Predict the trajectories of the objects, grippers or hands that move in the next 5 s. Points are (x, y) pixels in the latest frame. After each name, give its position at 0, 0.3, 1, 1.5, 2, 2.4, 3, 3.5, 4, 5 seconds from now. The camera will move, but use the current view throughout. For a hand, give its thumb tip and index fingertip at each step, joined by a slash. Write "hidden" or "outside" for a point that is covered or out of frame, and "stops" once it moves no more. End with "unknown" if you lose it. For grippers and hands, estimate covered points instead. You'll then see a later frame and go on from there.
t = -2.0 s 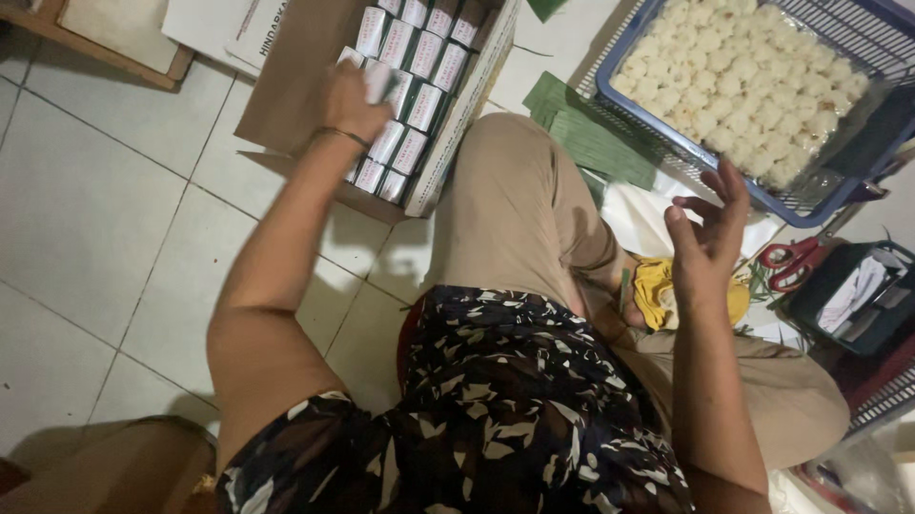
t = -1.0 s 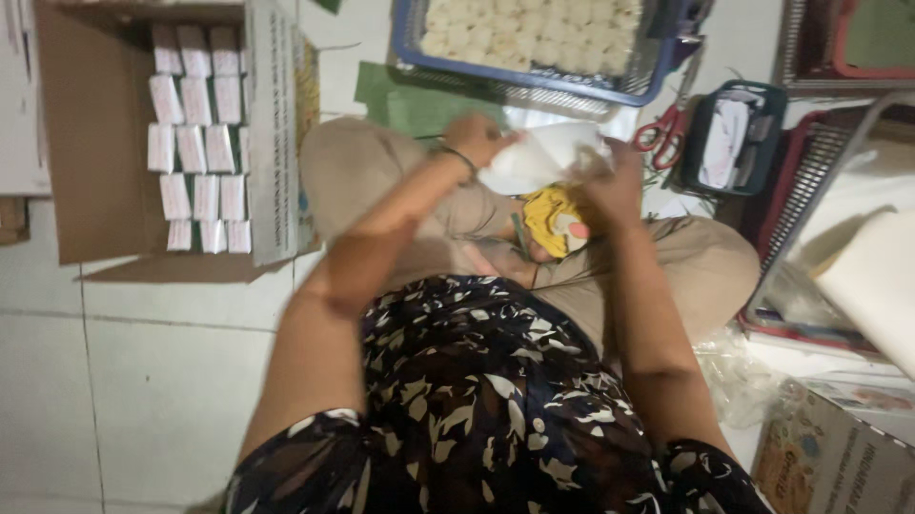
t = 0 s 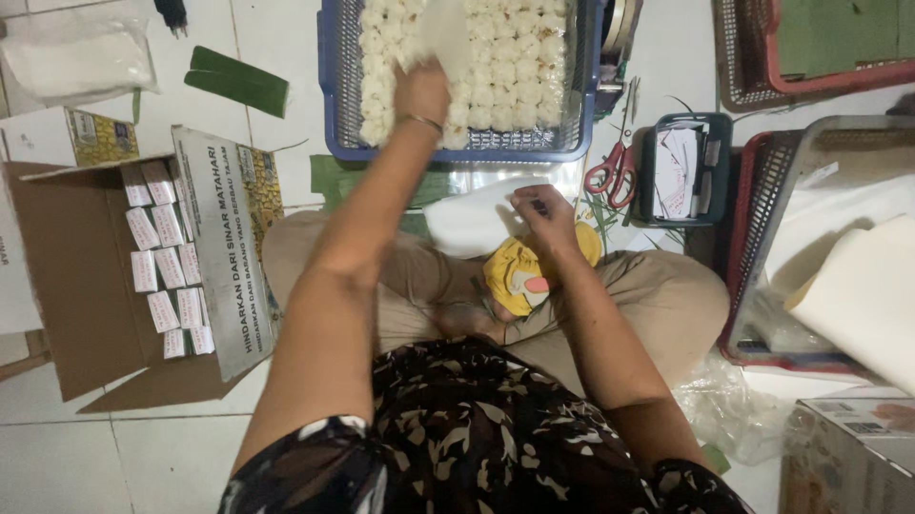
translucent white wrapping sheet: (442, 36) (450, 77) (438, 107) (516, 153) (468, 174) (436, 188) (469, 197) (467, 208) (495, 199) (444, 236)
white sticky rice ball: hidden hidden (460, 141) (516, 169) (434, 196) (422, 208) (451, 201) (462, 200) (501, 200) (449, 233)
green banana leaf wrapper: hidden hidden hidden hidden hidden hidden (379, 188) (379, 188) (391, 184) (400, 255)
left hand: (428, 65)/(418, 64) (460, 118)/(460, 122) (471, 137)/(461, 133) (483, 172)/(476, 163) (430, 206)/(435, 151) (442, 211)/(427, 173) (473, 201)/(471, 179) (466, 191)/(472, 182) (373, 194)/(358, 168) (393, 207)/(437, 205)
right hand: (515, 201)/(517, 193) (511, 204)/(515, 198) (504, 209)/(507, 198) (512, 184)/(527, 150) (452, 239)/(452, 210) (446, 212)/(455, 194) (467, 237)/(495, 186) (483, 224)/(487, 195) (506, 212)/(507, 188) (460, 244)/(461, 215)

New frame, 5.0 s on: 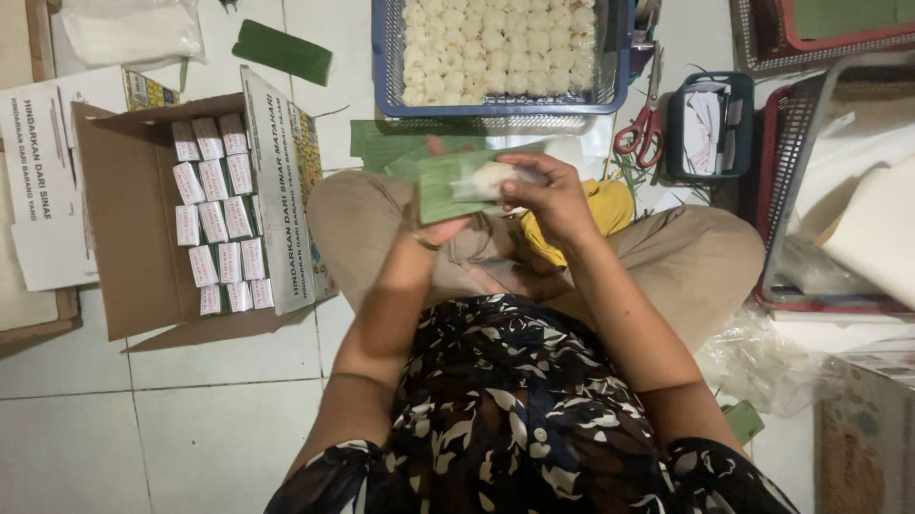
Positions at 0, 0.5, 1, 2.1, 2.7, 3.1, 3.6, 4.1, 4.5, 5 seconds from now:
green banana leaf wrapper: (455, 187) (510, 169) (521, 146) (551, 165) (545, 166) (545, 166) (542, 171) (528, 171) (599, 137) (528, 171)
clear plastic sleeve: hidden hidden hidden (541, 143) (534, 143) (512, 144) (476, 166) (462, 162) (451, 160) (506, 172)
left hand: (443, 150)/(483, 151) (493, 158)/(498, 136) (502, 172)/(501, 134) (504, 142)/(487, 139) (500, 139)/(489, 141) (457, 134)/(452, 126) (448, 177)/(439, 173) (412, 163)/(405, 158) (421, 146)/(415, 150) (471, 166)/(486, 163)
right hand: (505, 187)/(505, 161) (518, 187)/(513, 176) (509, 190)/(526, 152) (544, 170)/(551, 143) (540, 170)/(556, 145) (539, 166)/(557, 145) (549, 176)/(556, 134) (531, 175)/(545, 146) (602, 139)/(630, 125) (540, 174)/(557, 163)

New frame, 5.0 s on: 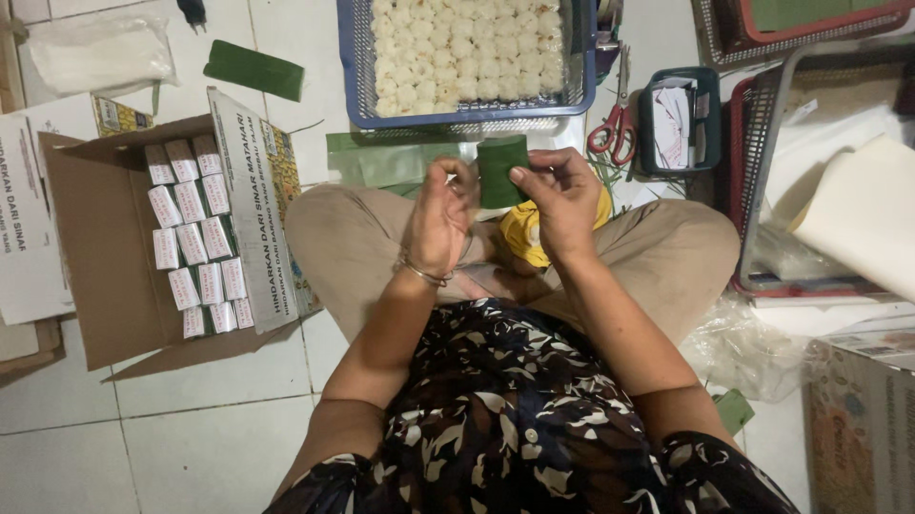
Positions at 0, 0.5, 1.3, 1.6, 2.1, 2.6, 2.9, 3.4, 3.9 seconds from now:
green banana leaf wrapper: (502, 171) (496, 174) (481, 202) (493, 201) (476, 193) (461, 200) (457, 193) (463, 185) (510, 193)
clear plastic sleeve: (480, 174) (496, 173) (488, 197) (501, 194) (480, 189) (461, 200) (455, 194) (461, 184) (511, 189)
white paper label with red print: hidden hidden (665, 122) (663, 129) (683, 116) (493, 189) (466, 200) (469, 173) hidden
left hand: (447, 170)/(461, 167) (501, 174)/(492, 139) (490, 194)/(478, 167) (506, 193)/(497, 162) (490, 183)/(479, 152) (476, 193)/(451, 149) (474, 189)/(446, 152) (474, 190)/(461, 149) (494, 178)/(493, 175)
right hand: (515, 174)/(532, 163) (519, 175)/(523, 171) (668, 139)/(671, 131) (651, 146)/(671, 131) (690, 111)/(692, 105) (501, 180)/(505, 166) (485, 191)/(482, 172) (485, 209)/(480, 169) (589, 124)/(589, 108)

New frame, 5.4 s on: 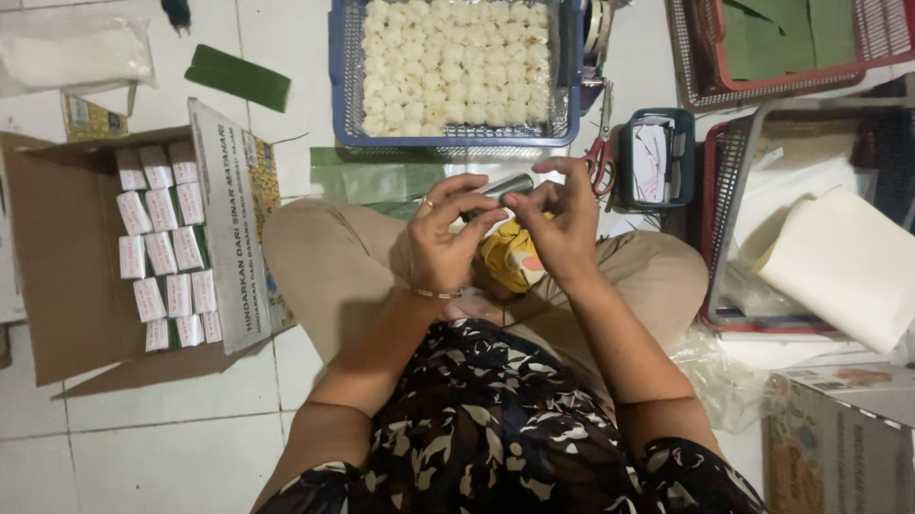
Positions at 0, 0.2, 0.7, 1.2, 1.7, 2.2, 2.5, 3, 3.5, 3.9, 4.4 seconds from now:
green banana leaf wrapper: (502, 193) (498, 215) (414, 245) (168, 292) (234, 319) (262, 304) (263, 304) (261, 304) (244, 313) stops
clear plastic sleeve: (502, 193) (498, 215) (414, 245) (168, 292) (234, 319) (262, 304) (263, 304) (261, 304) (244, 313) stops
white paper label with red print: (503, 184) (501, 206) (417, 241) (166, 292) (234, 319) (262, 304) (263, 304) (261, 304) (244, 313) stops
left hand: (497, 216)/(493, 203) (495, 225)/(488, 211) (435, 252)/(414, 208) (211, 286)/(176, 280) (268, 319)/(244, 326) (280, 294)/(258, 295) (285, 299)/(259, 301) (276, 298)/(255, 294) (260, 236)/(246, 206) (265, 246)/(242, 207) (278, 314)/(272, 257)
right hand: (511, 198)/(530, 177) (508, 217)/(509, 200) (461, 247)/(462, 183) (406, 239)/(386, 214) (313, 326)/(301, 307) (319, 313)/(308, 306) (319, 313)/(307, 305) (317, 314)/(308, 306) (319, 317)/(306, 308) stops

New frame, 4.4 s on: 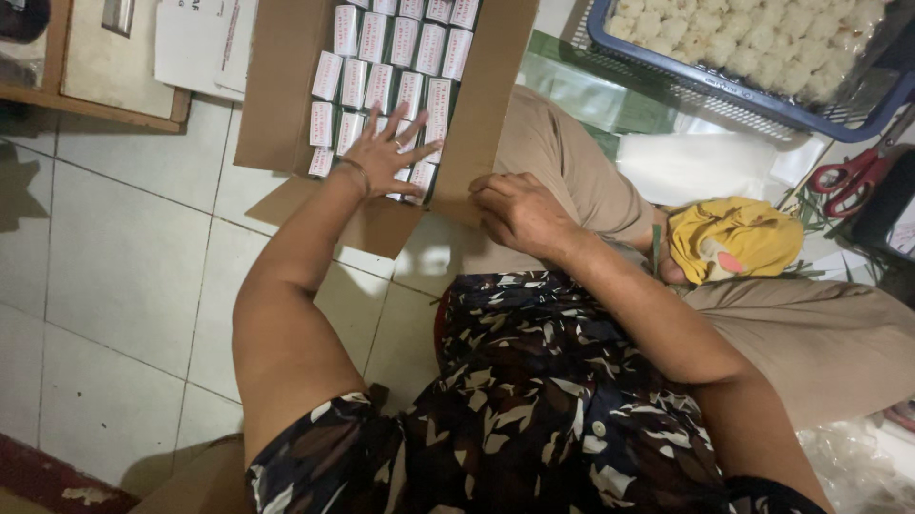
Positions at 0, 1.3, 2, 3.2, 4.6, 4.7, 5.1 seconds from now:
translucent white wrapping sheet: (686, 168) (686, 168) (688, 157) (691, 159) (612, 36) (607, 35) (612, 29)
left hand: (420, 195)/(437, 136) (521, 89)/(519, 64) (664, 188)/(682, 176) (690, 166)/(684, 164) (657, 51)/(652, 53) (658, 56)/(650, 59) (681, 81)/(657, 60)
right hand: (486, 220)/(475, 202) (658, 198)/(667, 188) (730, 174)/(731, 176) (729, 176)/(729, 177) (714, 185)/(725, 177) stops

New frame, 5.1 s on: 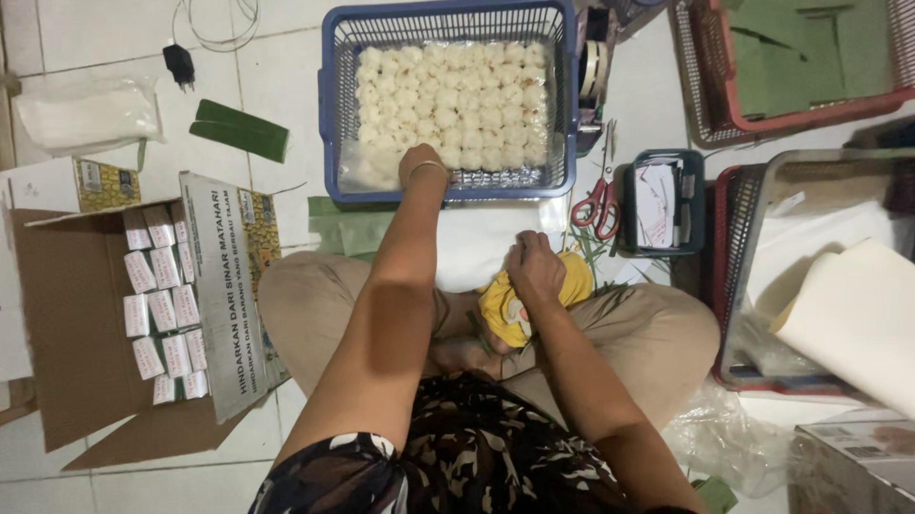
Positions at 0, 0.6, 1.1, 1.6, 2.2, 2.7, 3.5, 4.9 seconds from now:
translucent white wrapping sheet: (377, 164) (413, 169) (474, 229) (485, 236) (471, 273) (457, 242) (466, 239) (490, 257)
white sticky rice ball: hidden (437, 173) (473, 229) (527, 229) (446, 277) (435, 249) (455, 251) (506, 260)
left hand: (457, 175)/(432, 166) (441, 163)/(444, 155) (487, 223)/(483, 211) (454, 246)/(448, 239) (417, 278)/(467, 214) (466, 257)/(413, 197) (478, 256)/(461, 206) (360, 219)/(355, 208)
right hand: (514, 246)/(519, 239) (514, 242)/(519, 235) (490, 255)/(503, 221) (546, 236)/(538, 205) (464, 298)/(466, 285) (479, 281)/(497, 255) (484, 270)/(500, 244) (510, 263)/(502, 248)

